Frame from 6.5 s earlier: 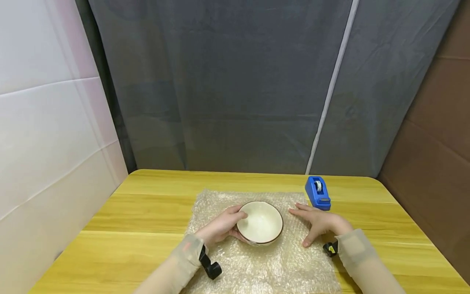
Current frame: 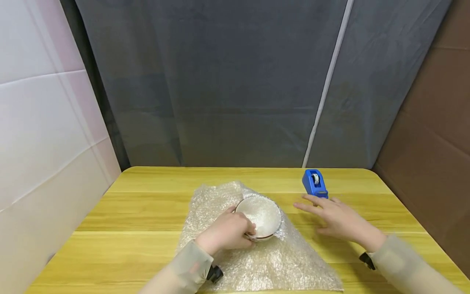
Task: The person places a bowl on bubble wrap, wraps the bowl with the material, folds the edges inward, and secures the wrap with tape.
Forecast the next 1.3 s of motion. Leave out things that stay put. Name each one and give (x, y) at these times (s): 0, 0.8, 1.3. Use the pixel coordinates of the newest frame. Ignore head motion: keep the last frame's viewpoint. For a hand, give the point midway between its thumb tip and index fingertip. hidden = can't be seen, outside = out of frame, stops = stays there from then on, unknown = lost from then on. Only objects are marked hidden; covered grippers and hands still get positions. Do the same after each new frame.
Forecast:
bubble wrap sheet: (248, 241) (242, 240) (234, 237)
right hand: (293, 217) (277, 234) (262, 217)

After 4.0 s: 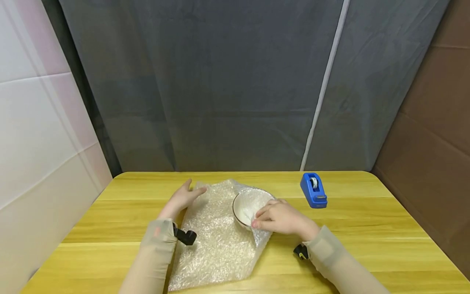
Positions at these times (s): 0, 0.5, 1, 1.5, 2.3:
bubble wrap sheet: (222, 233) (223, 230) (230, 232) (237, 234) (239, 235)
left hand: (189, 183) (202, 182) (216, 177) (248, 207) (245, 214)

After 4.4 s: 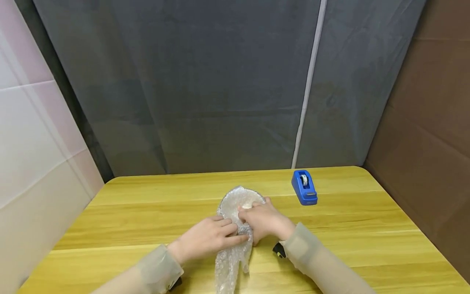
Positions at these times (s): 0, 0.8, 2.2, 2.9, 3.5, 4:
bubble wrap sheet: (237, 228) (244, 209) (241, 207) stops
left hand: (229, 235) (227, 213) (227, 222) (232, 223) stops
right hand: (237, 234) (226, 224) (229, 217) (235, 219) (235, 210) (231, 226)

